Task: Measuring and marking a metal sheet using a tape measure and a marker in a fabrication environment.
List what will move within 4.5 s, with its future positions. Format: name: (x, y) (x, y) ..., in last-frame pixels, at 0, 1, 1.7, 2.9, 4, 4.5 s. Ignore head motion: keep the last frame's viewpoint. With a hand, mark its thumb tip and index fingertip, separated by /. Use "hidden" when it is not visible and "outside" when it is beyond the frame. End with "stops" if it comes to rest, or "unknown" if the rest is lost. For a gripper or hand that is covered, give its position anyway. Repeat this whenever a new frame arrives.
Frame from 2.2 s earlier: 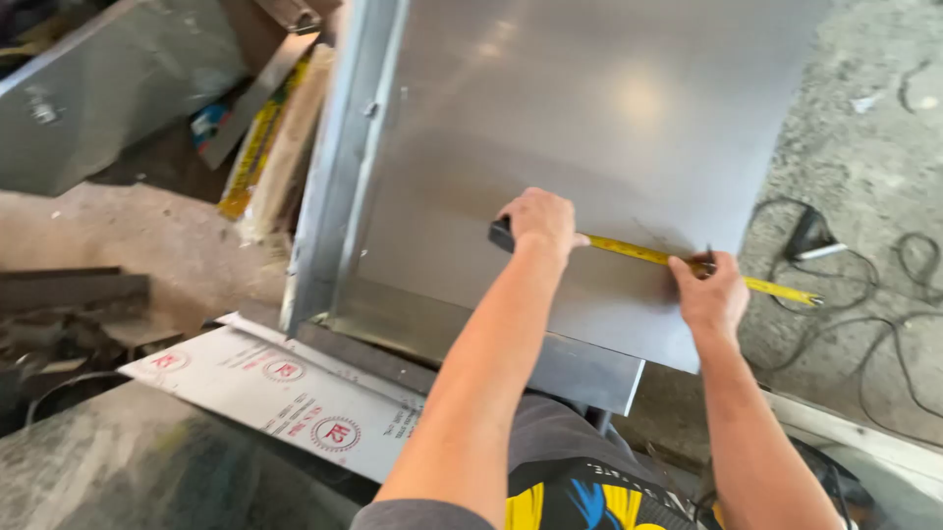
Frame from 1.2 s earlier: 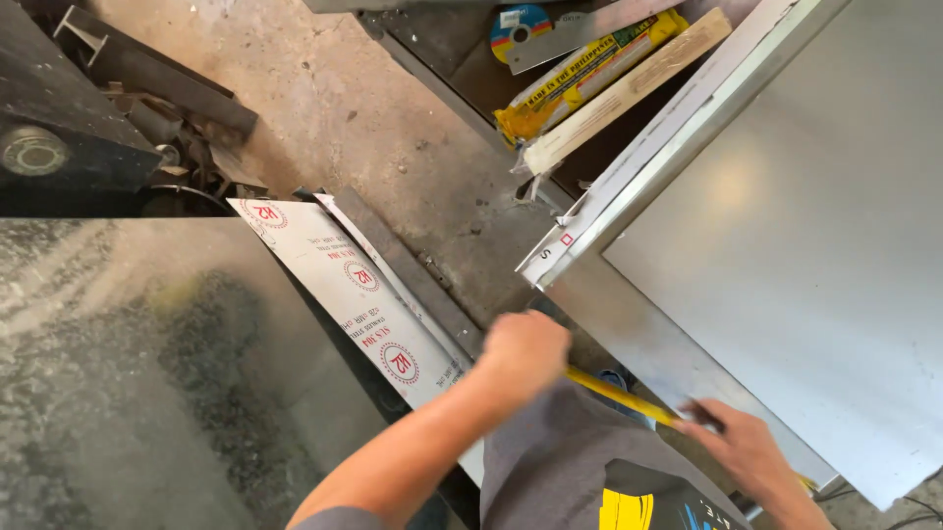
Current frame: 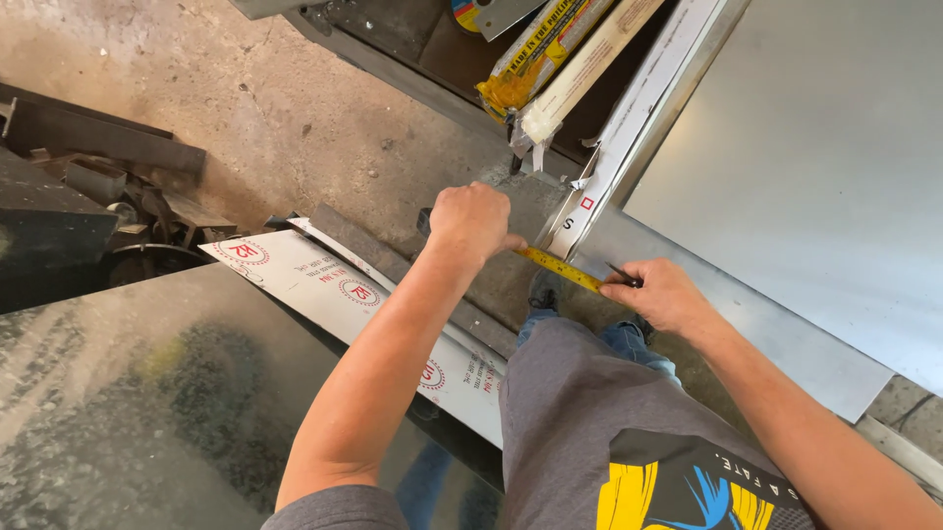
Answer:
yellow tape measure with black case: (561, 268) (557, 266) (560, 269) (587, 362) (873, 281) (876, 288)
thin black marker: (623, 275) (613, 271) (615, 274) (645, 358) (916, 297) (897, 282)
left hand: (523, 256)/(490, 221) (535, 257)/(485, 210) (537, 258)/(484, 209) (544, 353)/(515, 338) (827, 251)/(788, 210) (837, 266)/(800, 228)
right hand: (605, 292)/(612, 290) (596, 285)/(601, 288) (596, 288)/(603, 291) (624, 373)/(641, 369) (887, 303)/(906, 312) (880, 299)/(887, 297)

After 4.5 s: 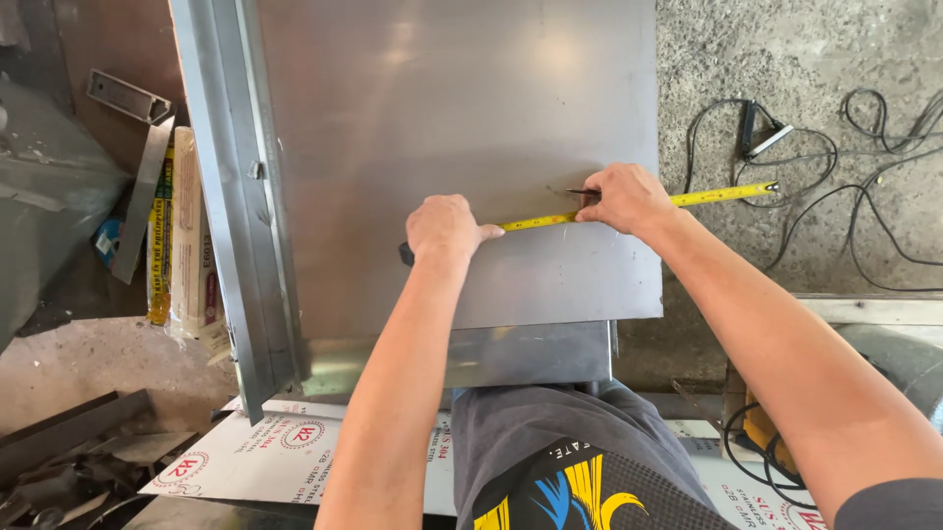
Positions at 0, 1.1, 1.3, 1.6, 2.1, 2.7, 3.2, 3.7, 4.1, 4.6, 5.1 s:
yellow tape measure with black case: (560, 219) (573, 220) (575, 220) (578, 218) (582, 219) (581, 219) (600, 217) stops
thin black marker: (584, 193) (599, 190) (600, 190) (599, 190) (599, 191) (598, 190) (565, 243) hidden hidden hidden (550, 248)
right hand: (580, 219)/(589, 208) (602, 224)/(610, 210) (607, 224)/(615, 210) (611, 224)/(618, 210) (613, 224)/(618, 210) (610, 225)/(617, 209) (565, 254)/(560, 233) (561, 242)/(551, 229) (555, 241)/(548, 232) (563, 246)/(553, 234) (554, 260)/(553, 255)

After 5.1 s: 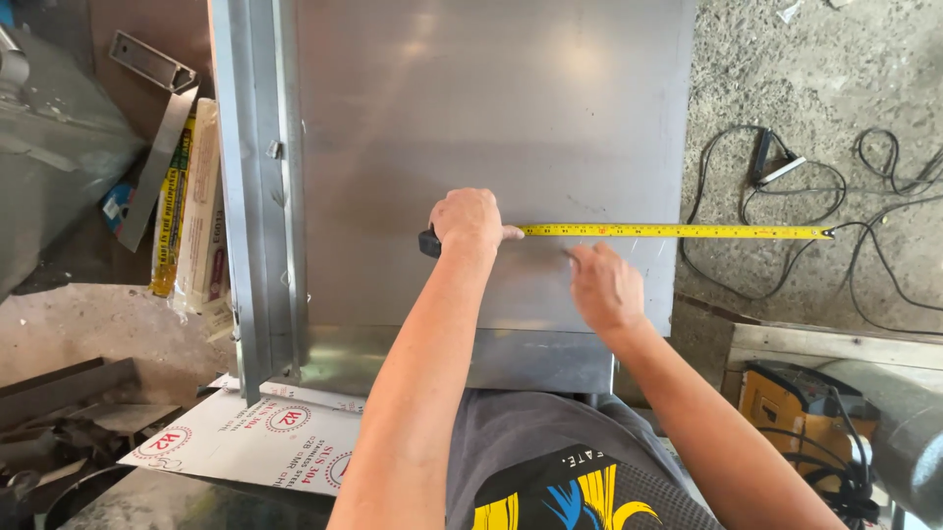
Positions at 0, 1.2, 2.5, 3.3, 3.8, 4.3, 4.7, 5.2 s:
thin black marker: (569, 255) (573, 241) (564, 292) (561, 291) (576, 289) (573, 286) (573, 288) (558, 292)
left hand: (521, 241)/(477, 227) (518, 240)/(478, 228) (517, 239)/(473, 220) (517, 240)/(475, 226) (520, 237)/(487, 212) (519, 237)/(486, 211) (514, 234)/(487, 207) (513, 238)/(475, 220)
right hand: (572, 267)/(571, 262) (574, 246)/(574, 244) (547, 315)/(579, 246) (544, 315)/(579, 244) (556, 311)/(591, 238) (553, 309)/(589, 238) (553, 309)/(589, 237) (543, 315)/(576, 242)

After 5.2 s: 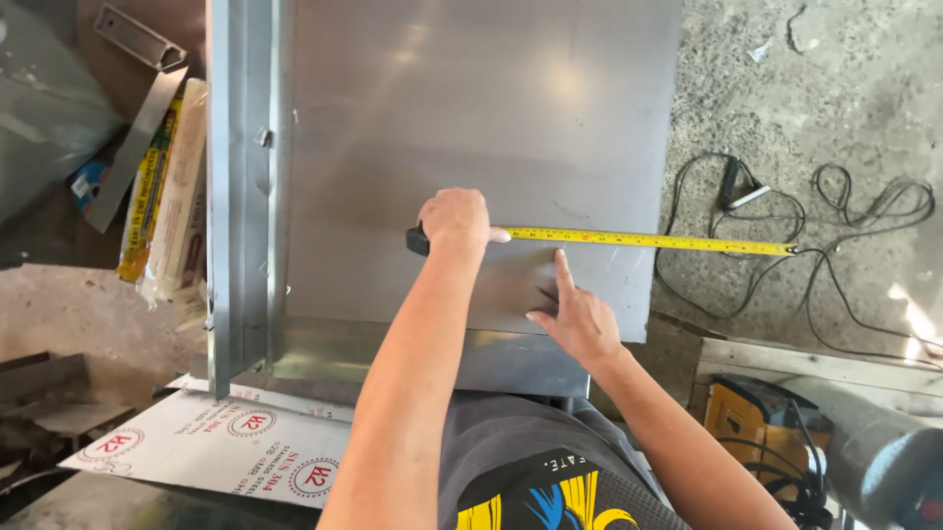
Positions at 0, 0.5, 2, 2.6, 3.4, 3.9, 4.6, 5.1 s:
thin black marker: (547, 296) (549, 294) (555, 262) (550, 257) (539, 259) (550, 257) (544, 247) (570, 306)
right hand: (530, 319)/(566, 248) (531, 318)/(567, 251) (551, 261)/(550, 250) (547, 256)/(545, 246) (547, 267)/(547, 269) (546, 257)/(548, 257) (543, 250)/(547, 249) (564, 306)/(568, 299)

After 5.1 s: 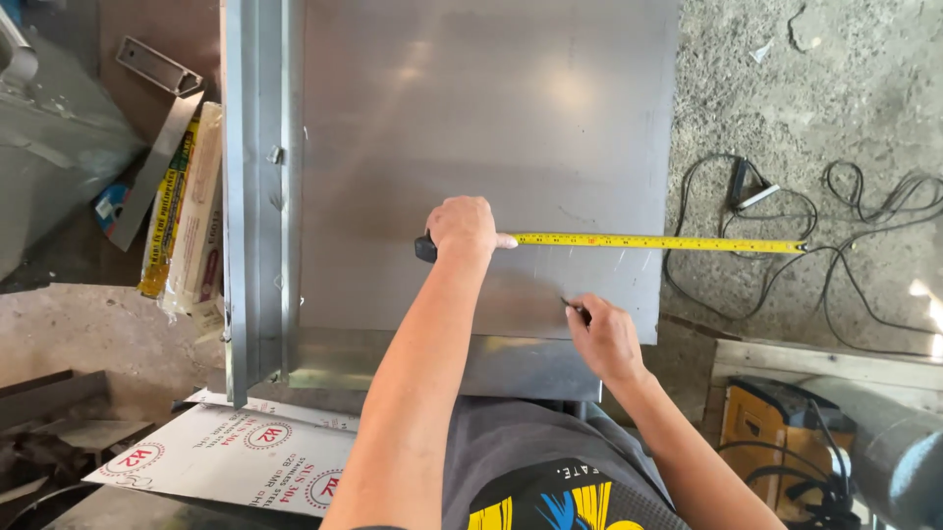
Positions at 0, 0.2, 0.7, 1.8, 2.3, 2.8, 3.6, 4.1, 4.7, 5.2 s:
yellow tape measure with black case: (610, 240) (612, 240) (599, 233) (539, 265) (573, 242) (587, 243) (599, 247) stops
thin black marker: (576, 309) (586, 351) (631, 321) (564, 370) (666, 245) (657, 238) (570, 293) stops
left hand: (513, 249)/(474, 226) (512, 248)/(470, 231) (505, 242)/(467, 232) (442, 274)/(423, 267) (465, 252)/(438, 239) (481, 249)/(444, 239) (494, 254)/(458, 245) (496, 255)/(456, 248) stops
right hand: (570, 309)/(574, 303) (578, 351)/(583, 345) (623, 324)/(626, 317) (552, 369)/(556, 365) (632, 251)/(664, 236) (628, 250)/(659, 236) (555, 289)/(582, 250) stops

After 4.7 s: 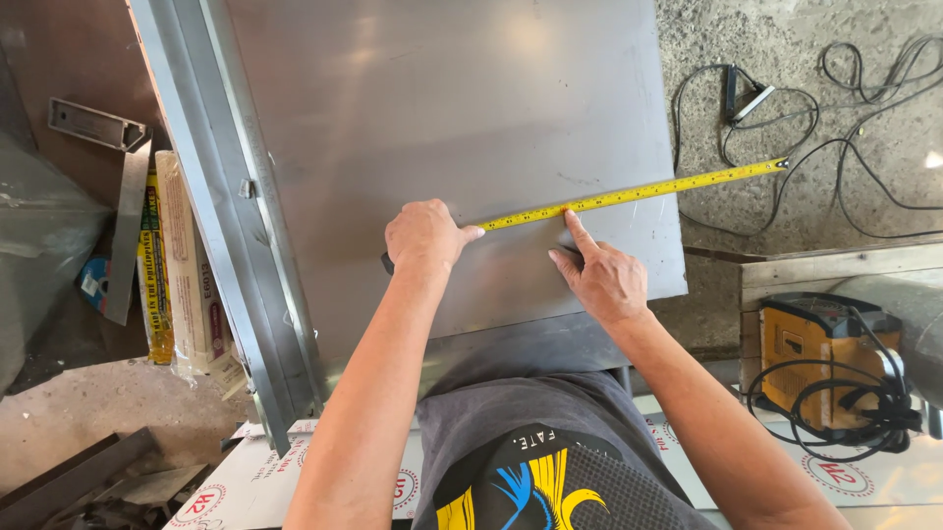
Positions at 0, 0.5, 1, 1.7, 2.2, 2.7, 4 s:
thin black marker: (569, 253) (569, 253) (567, 254) (550, 230) stops
right hand: (554, 257)/(570, 211) (554, 257)/(571, 212) (553, 257)/(571, 212) (555, 236)/(548, 223) stops

